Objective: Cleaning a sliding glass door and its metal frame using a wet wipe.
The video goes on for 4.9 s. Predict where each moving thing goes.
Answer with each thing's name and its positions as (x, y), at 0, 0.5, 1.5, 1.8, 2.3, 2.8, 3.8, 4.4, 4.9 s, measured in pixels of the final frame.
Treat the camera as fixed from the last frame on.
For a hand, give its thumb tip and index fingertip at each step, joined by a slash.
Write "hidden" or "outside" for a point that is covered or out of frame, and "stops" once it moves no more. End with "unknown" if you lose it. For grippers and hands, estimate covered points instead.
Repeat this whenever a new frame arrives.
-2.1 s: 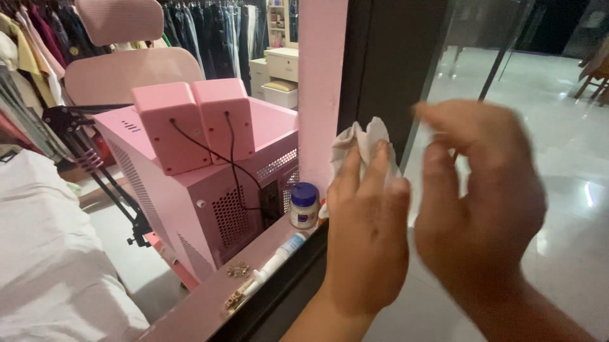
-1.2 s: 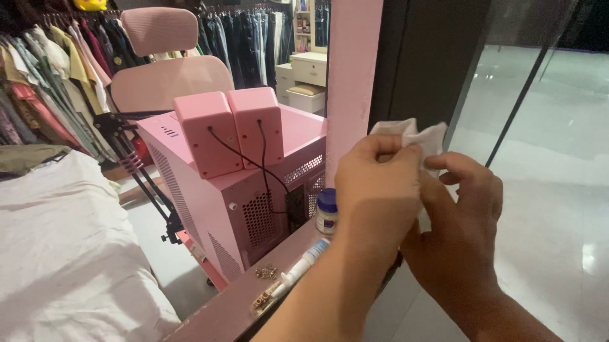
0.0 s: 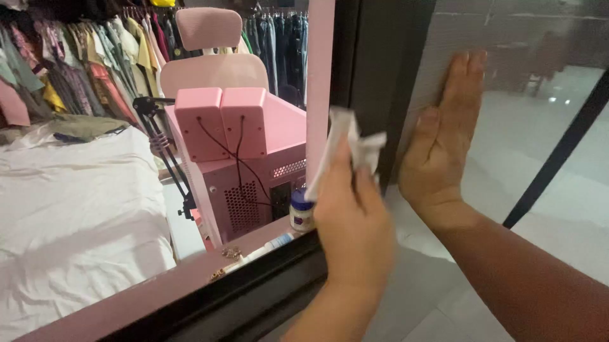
white wet wipe: (346, 147) (384, 80) (352, 183) (353, 173) (348, 194) (352, 184) (360, 168) (349, 222) (351, 223)
left hand: (366, 169)/(348, 137) (384, 111)/(377, 80) (356, 198)/(352, 177) (350, 169)/(350, 158) (346, 202)/(346, 190) (347, 194)/(348, 181) (354, 175)/(349, 162) (352, 234)/(352, 225) (358, 237)/(355, 225)
right hand: (434, 112)/(460, 58) (431, 112)/(464, 68) (434, 121)/(463, 80) (432, 120)/(464, 78) (432, 131)/(463, 81) (433, 132)/(462, 83) (426, 137)/(455, 86) (428, 138)/(459, 89) (431, 135)/(462, 82)

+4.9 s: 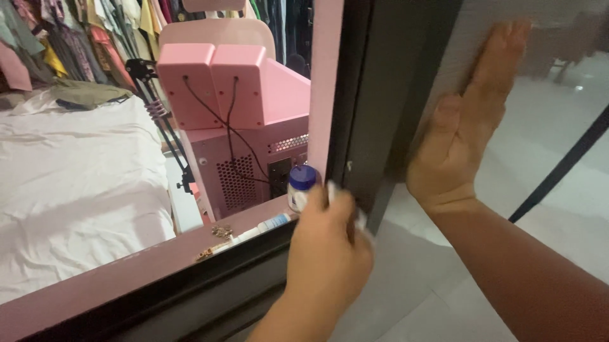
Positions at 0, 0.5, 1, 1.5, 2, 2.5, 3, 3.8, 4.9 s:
white wet wipe: (348, 207) (407, 29) (353, 152) (365, 73) (340, 203) (365, 76) (358, 126) (365, 74) hidden
left hand: (355, 224)/(352, 210) (387, 32)/(384, 24) (353, 169)/(351, 133) (358, 114)/(357, 67) (339, 217)/(338, 207) (355, 106)/(355, 82) (349, 140)/(350, 123) (355, 98)/(356, 72) unknown
right hand: (453, 103)/(500, 34) (449, 106)/(495, 44) (450, 104)/(497, 42) (445, 105)/(488, 45) (447, 104)/(493, 38) (452, 103)/(498, 37) (451, 106)/(497, 46) (449, 109)/(496, 44) (452, 108)/(499, 53)

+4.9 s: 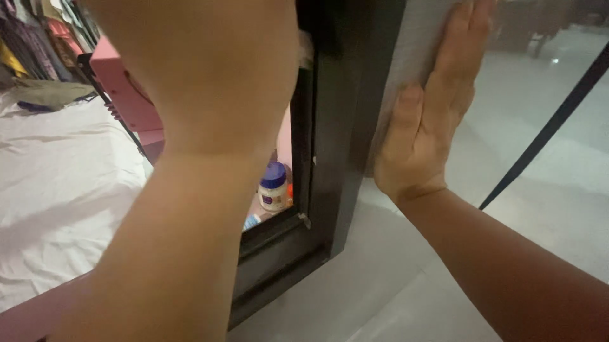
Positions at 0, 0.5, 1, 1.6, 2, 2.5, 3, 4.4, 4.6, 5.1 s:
white wet wipe: hidden (297, 33) (296, 61) (300, 163) (303, 97) (302, 102) (306, 142) (283, 213) (286, 211) outside
right hand: (417, 91)/(465, 24) (414, 95)/(467, 27) (411, 95)/(461, 21) (411, 90)/(461, 13) (411, 88)/(462, 16) (408, 91)/(456, 21) (409, 91)/(460, 17) (406, 101)/(460, 20) (410, 101)/(466, 28) (189, 330)/(158, 303)

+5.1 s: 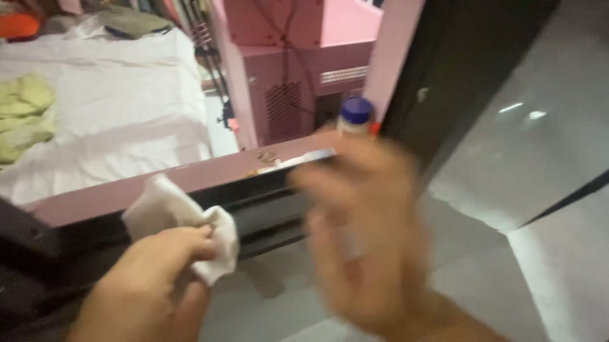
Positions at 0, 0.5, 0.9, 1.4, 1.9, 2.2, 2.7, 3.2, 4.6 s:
white wet wipe: (181, 220) (383, 149) (338, 176) (188, 204) (314, 184) (188, 196) (332, 185) (274, 204) (205, 218)
left hand: (206, 277)/(212, 245) (341, 158)/(361, 153) (267, 235)/(300, 209) (137, 228)/(130, 200) (177, 227)/(159, 210) (168, 230)/(158, 208) stops
right hand: (333, 204)/(326, 168) (430, 162)/(411, 121) (343, 207)/(337, 182) (157, 272)/(142, 253) (316, 207)/(313, 196) (172, 261)/(163, 244) (316, 215)/(323, 211) (280, 235)/(274, 220) (198, 272)/(194, 246)

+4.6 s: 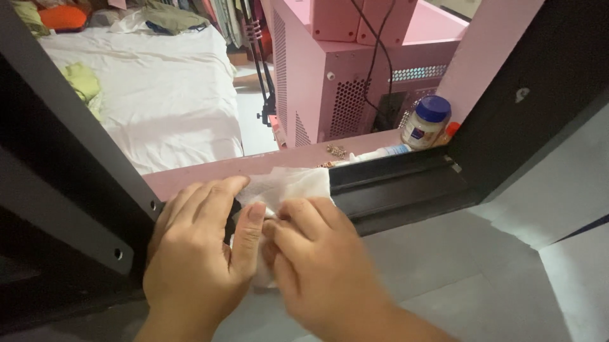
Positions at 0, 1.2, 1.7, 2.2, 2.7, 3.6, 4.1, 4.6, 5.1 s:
white wet wipe: (284, 198) (420, 176) (304, 206) (394, 187) (398, 189) (593, 149) outside outside outside
left hand: (257, 205)/(239, 182) (254, 202)/(236, 179) (258, 203)/(238, 184) (259, 204)/(240, 181) (265, 202)/(246, 182) (593, 150)/(567, 149) outside outside outside
right hand: (278, 248)/(274, 224) (418, 204)/(413, 193) (309, 239)/(305, 222) (398, 215)/(390, 201) (406, 211)/(399, 205) outside/(598, 147) outside outside outside

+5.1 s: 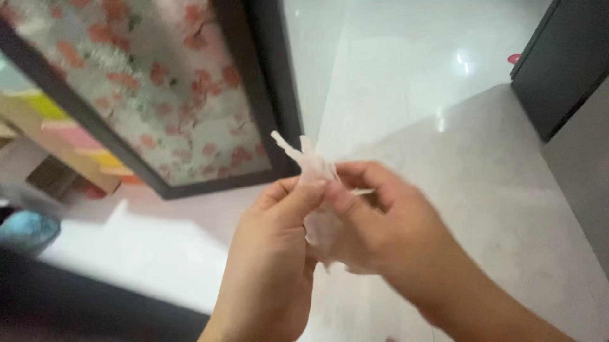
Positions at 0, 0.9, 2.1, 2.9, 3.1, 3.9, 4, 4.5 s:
white wet wipe: (324, 195) (384, 215) (327, 323) (222, 157) (195, 132) (241, 95) (244, 122) (236, 149)
left hand: (313, 177)/(327, 177) (356, 176)/(361, 188) (172, 317)/(229, 292) (4, 139)/(86, 128) (64, 121)/(108, 117) (90, 102)/(137, 103) (78, 102)/(131, 102) (149, 157)/(211, 185)
right hand: (340, 185)/(330, 183) (397, 177)/(377, 186) (373, 320)/(360, 287) (368, 96)/(341, 101) unknown

